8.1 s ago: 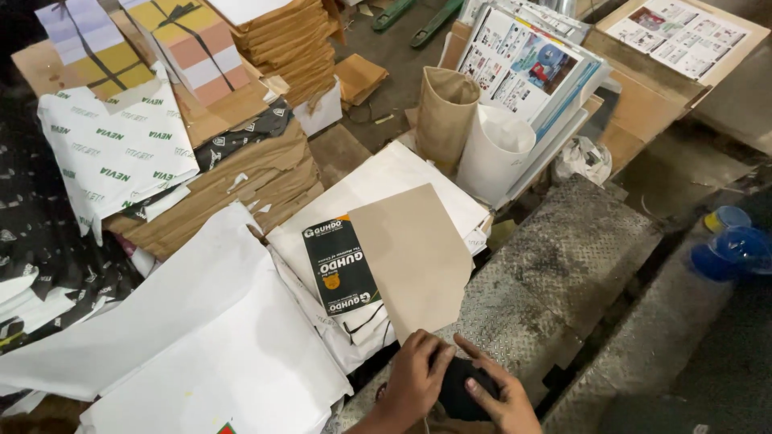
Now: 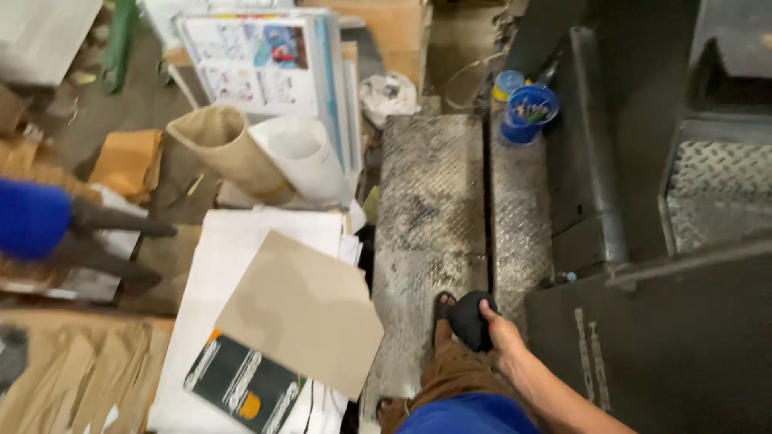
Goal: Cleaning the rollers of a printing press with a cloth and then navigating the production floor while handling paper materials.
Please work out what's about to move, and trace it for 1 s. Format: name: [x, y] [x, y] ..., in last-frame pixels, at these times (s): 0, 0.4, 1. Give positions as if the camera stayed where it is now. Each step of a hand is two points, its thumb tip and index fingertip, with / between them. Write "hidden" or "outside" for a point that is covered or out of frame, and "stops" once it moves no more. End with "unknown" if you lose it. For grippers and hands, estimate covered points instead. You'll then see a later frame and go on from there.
black cloth: [472, 321] [513, 235] [353, 296]
right hand: [484, 299]/[469, 313] [520, 230]/[515, 232] [370, 288]/[358, 281]

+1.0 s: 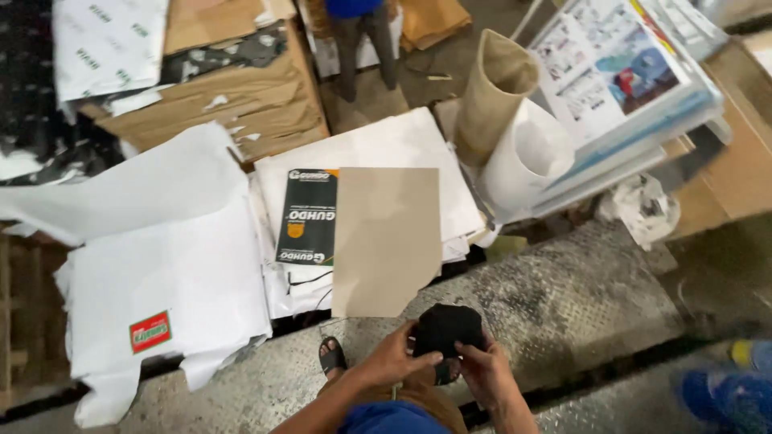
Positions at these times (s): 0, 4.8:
right hand: [464, 343]/[464, 323] outside

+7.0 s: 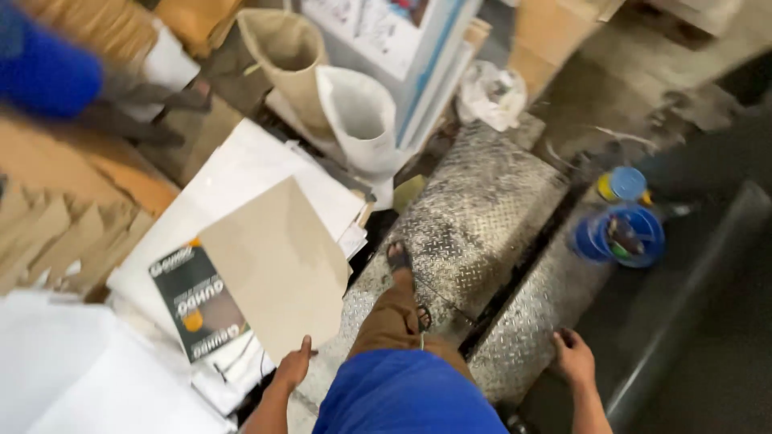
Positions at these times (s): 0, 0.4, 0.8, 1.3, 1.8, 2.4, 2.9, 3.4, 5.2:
white paper roll: [359, 123] [359, 123] [359, 123] [359, 123] [359, 123] [379, 84] [383, 65] [396, 62] [395, 44]
left hand: [308, 335]/[318, 353] [320, 296]/[331, 310] [319, 227]/[330, 240] [369, 211]/[378, 225] [363, 131]/[357, 146] [368, 101]/[358, 102] [368, 77]/[356, 77] [356, 161]/[342, 180] [352, 178]/[322, 189]
right hand: [548, 331]/[556, 325] [523, 314]/[528, 306] [511, 213]/[515, 208] [482, 107]/[484, 108] [392, 80]/[398, 78] [401, 59]/[406, 59] [410, 43]/[414, 36] [419, 37]/[420, 32] outside/[412, 0]

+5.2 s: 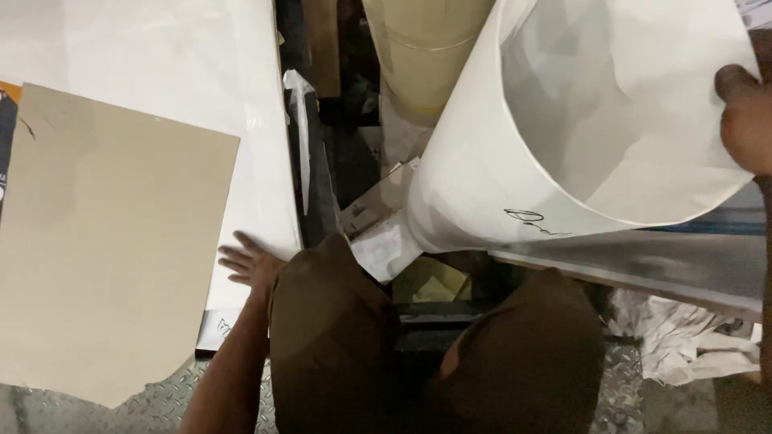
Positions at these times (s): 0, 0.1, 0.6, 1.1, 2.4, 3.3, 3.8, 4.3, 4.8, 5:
white paper roll: [579, 127] [569, 130] [577, 145] [607, 132] [626, 140] [607, 66] [583, 85] [621, 72] outside hidden
left hand: [304, 252]/[236, 234] [299, 255]/[243, 226] [287, 251]/[242, 229] [289, 270]/[224, 221] [320, 181]/[297, 173] outside/[507, 23] [524, 72]/[504, 85] [474, 18]/[460, 33] unknown
right hand: [727, 87]/[722, 87] [719, 87]/[720, 84] [721, 97]/[729, 75] [742, 100]/[744, 81] [764, 86]/outside [706, 74]/[725, 97] [691, 90]/[705, 127] outside outside outside

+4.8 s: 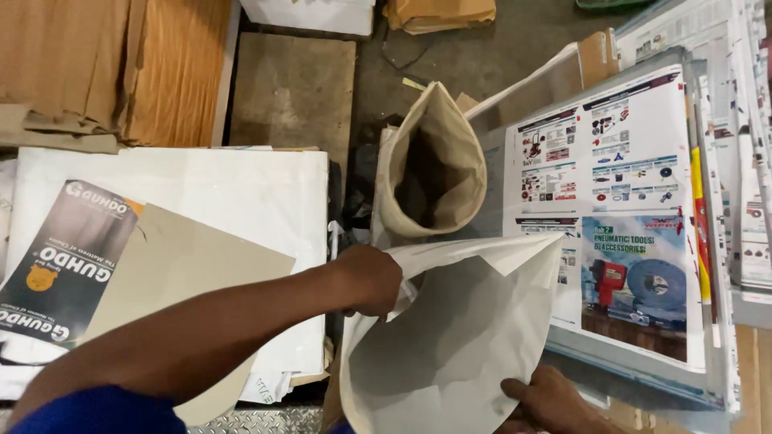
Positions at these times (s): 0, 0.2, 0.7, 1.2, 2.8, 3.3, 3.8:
white paper roll: [449, 338] [409, 341] [304, 338] [21, 350] hidden hidden [180, 22]
brown paper roll: [431, 166] [431, 166] [431, 166] [431, 166] [406, 131] [403, 131] [408, 127]
left hand: [380, 310]/[363, 309] [327, 309]/[309, 313] [167, 297]/[117, 341] outside unknown
right hand: [508, 385]/[510, 386] [481, 392]/[477, 390] [438, 390]/[450, 395] [205, 328]/[241, 347] [431, 188]/[433, 190] [443, 170]/[453, 171] [447, 154]/[457, 155]

